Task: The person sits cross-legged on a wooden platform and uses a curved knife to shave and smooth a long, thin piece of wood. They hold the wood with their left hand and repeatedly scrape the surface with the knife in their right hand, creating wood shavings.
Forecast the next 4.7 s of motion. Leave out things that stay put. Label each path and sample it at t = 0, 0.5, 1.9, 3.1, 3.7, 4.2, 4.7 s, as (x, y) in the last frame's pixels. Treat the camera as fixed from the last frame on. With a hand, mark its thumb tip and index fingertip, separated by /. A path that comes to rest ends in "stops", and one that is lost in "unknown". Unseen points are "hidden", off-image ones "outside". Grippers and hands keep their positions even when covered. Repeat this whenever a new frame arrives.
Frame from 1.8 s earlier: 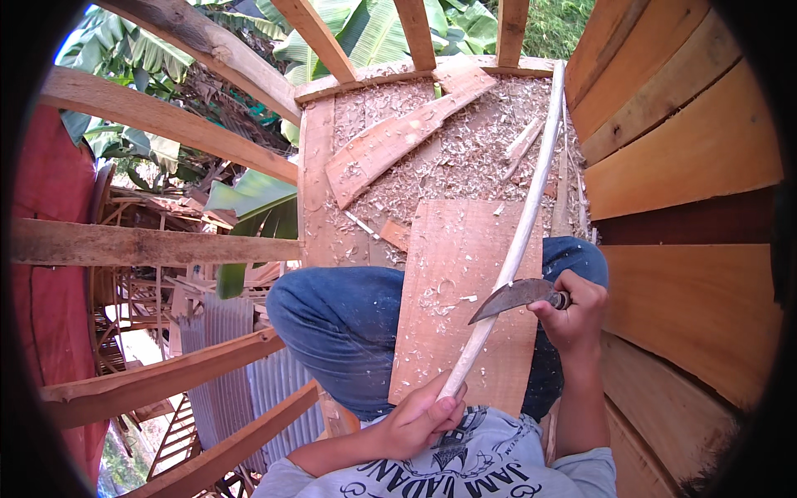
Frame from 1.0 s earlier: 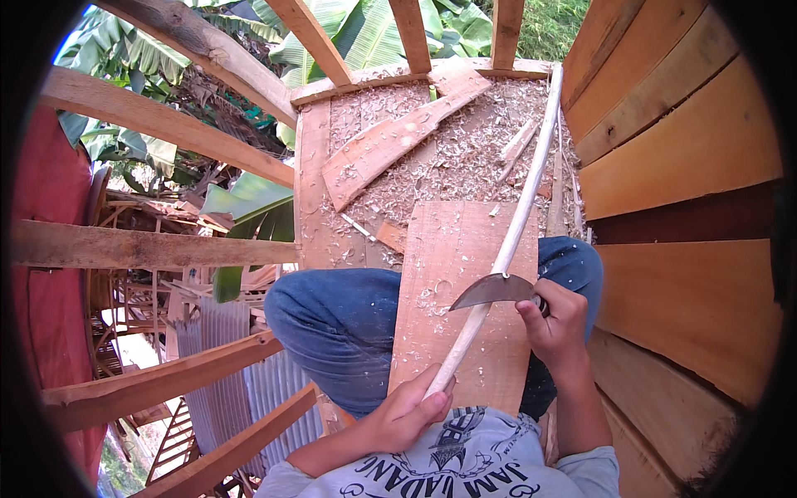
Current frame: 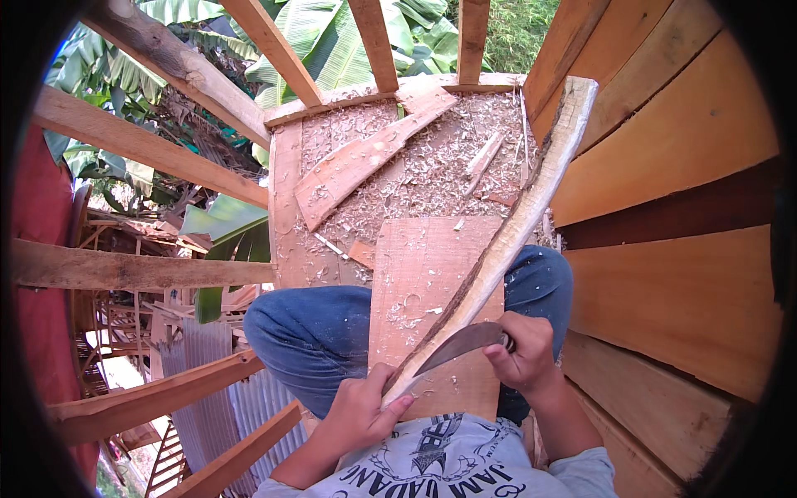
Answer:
long curved wooden stick: (507, 245) (513, 227) (507, 248) (506, 256) (519, 285) (497, 289) (480, 275)
curved knife: (471, 339) (478, 322) (504, 283) (513, 282) (562, 278) (533, 274) (452, 345)
left hand: (412, 399)/(396, 378) (393, 388)/(373, 370) (389, 381)/(371, 360) (382, 386)/(366, 366) (389, 407)/(379, 387) (439, 391)/(440, 375) (448, 380)/(443, 381)
right hand: (482, 338)/(502, 331) (486, 329)/(517, 325) (490, 315)/(516, 316) (519, 293)/(524, 307) (504, 308)/(494, 268) (476, 315)/(471, 302) (457, 357)/(494, 350)

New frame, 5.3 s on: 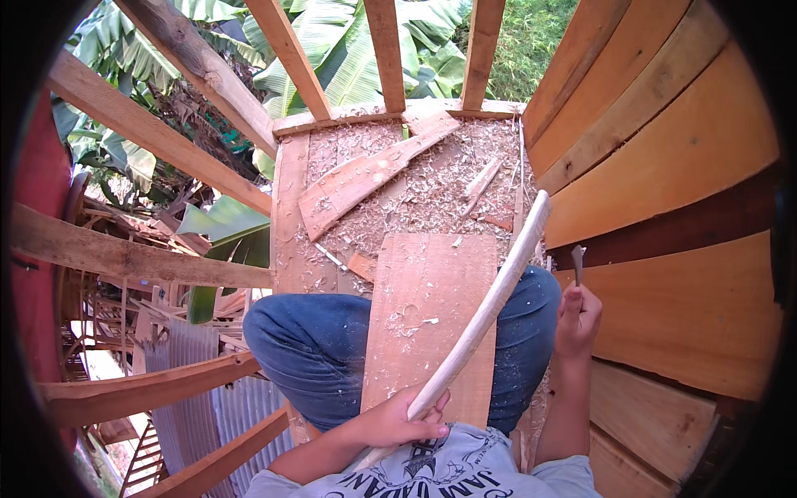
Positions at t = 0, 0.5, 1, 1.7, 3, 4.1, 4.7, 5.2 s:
long curved wooden stick: (478, 326) (499, 303) (493, 288) (502, 312) (483, 325) (486, 330) (482, 326) (500, 332)
curved knife: (578, 270) (500, 329) (458, 366) (507, 334) (510, 315) (484, 346) (506, 313) (456, 384)
left hand: (448, 429)/(438, 410) (456, 432)/(446, 411) (450, 417)/(440, 388) (442, 431)/(425, 403) (410, 434)/(405, 407) (406, 429)/(400, 403) (408, 428)/(405, 401) (411, 430)/(409, 400)
right hand: (560, 289)/(556, 313) (508, 332)/(534, 335) (454, 375)/(501, 360) (507, 343)/(540, 333) (501, 341)/(530, 339) (485, 349)/(512, 345) (485, 344)/(506, 343) (480, 363)/(507, 355)

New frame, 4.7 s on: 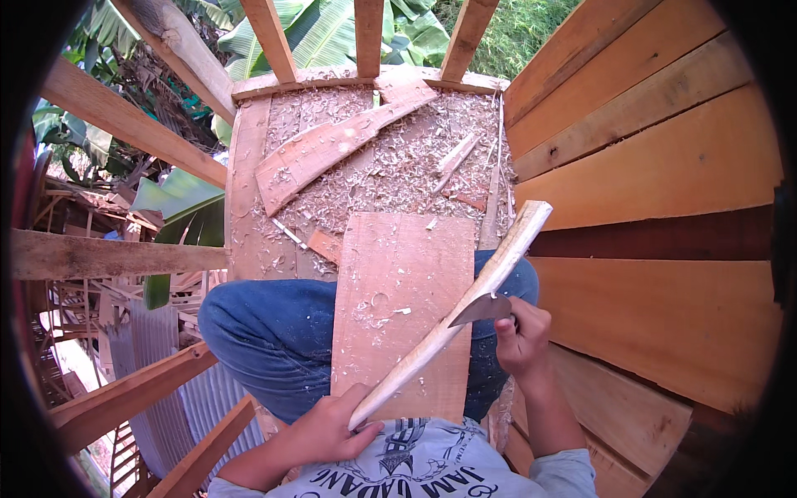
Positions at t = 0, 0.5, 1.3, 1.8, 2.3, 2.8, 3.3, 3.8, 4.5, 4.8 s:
long curved wooden stick: (458, 319) (478, 327) (483, 328) (473, 324) (451, 312) (450, 311) (466, 320) (471, 313) (468, 313) (462, 305)
curved knife: (487, 309) (434, 383) (462, 360) (503, 314) (480, 289) (441, 340) (412, 387) (446, 358) (568, 252) (543, 270)
right hand: (466, 343)/(486, 339) (461, 363)/(486, 351) (466, 349)/(487, 343) (474, 342)/(490, 335) (477, 318)/(489, 325) (452, 339)/(469, 335) (446, 352)/(464, 340) (460, 346)/(473, 336) (503, 302)/(501, 312) (506, 310)/(503, 318)

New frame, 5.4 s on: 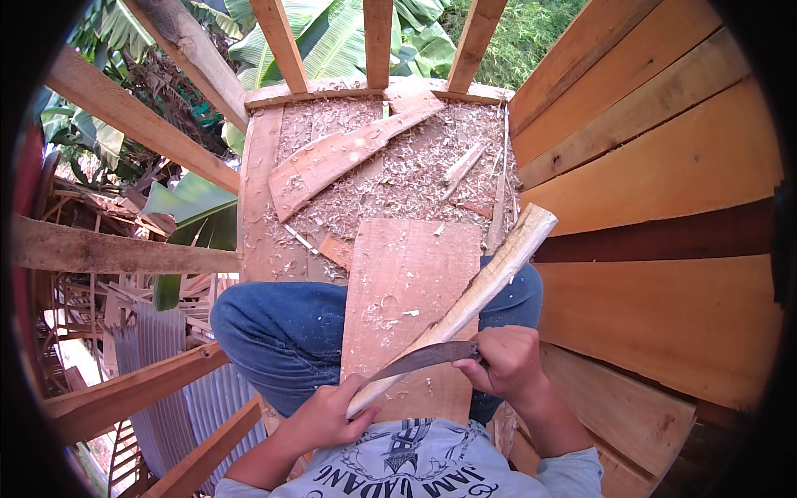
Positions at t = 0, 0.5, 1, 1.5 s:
curved knife: (432, 355) (442, 360) (469, 331) (480, 318)
right hand: (463, 347)/(496, 345) (457, 354)/(494, 348) (472, 340)/(508, 336) (478, 323)/(509, 322)

